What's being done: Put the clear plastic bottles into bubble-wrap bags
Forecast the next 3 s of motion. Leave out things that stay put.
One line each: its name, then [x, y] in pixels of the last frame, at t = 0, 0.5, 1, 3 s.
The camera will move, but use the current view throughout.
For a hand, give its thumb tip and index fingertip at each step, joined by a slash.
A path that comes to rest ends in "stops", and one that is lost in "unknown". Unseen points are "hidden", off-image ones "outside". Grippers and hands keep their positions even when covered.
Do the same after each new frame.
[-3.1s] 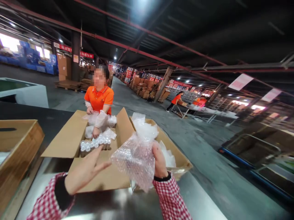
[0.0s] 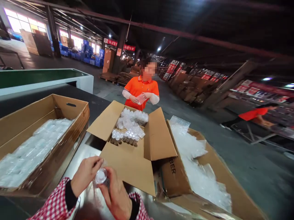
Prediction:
bubble-wrap bag: [97, 191] [100, 207] [97, 204] [64, 211]
clear plastic bottle: [102, 178] [102, 206] [101, 200] [64, 214]
left hand: [103, 158]/[99, 169] [101, 182]/[101, 191] [101, 188]/[100, 199] [56, 196]/[73, 184]
right hand: [102, 185]/[103, 169] [104, 199]/[100, 183] [102, 211]/[100, 193] outside/[73, 209]

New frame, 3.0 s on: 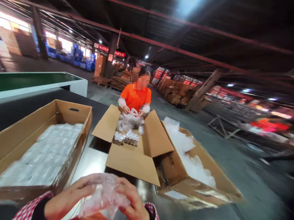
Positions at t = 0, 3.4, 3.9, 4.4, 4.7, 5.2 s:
bubble-wrap bag: hidden hidden hidden [140, 164] [133, 169] [118, 166]

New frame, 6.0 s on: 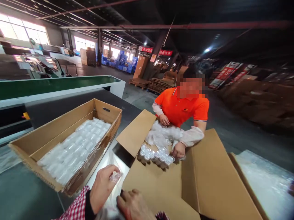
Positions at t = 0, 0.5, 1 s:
bubble-wrap bag: [112, 199] [105, 193] [105, 191]
left hand: [119, 173]/[120, 177] [111, 169]/[109, 172] [109, 166]/[108, 169]
right hand: [120, 205]/[118, 202] [151, 160]/[153, 157] unknown

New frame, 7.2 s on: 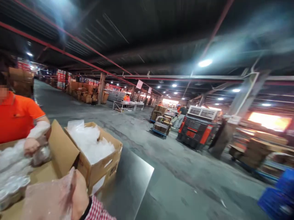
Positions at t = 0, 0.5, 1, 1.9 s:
bubble-wrap bag: [48, 199] outside outside outside
right hand: [74, 164]/[55, 166] outside/[44, 203] outside outside

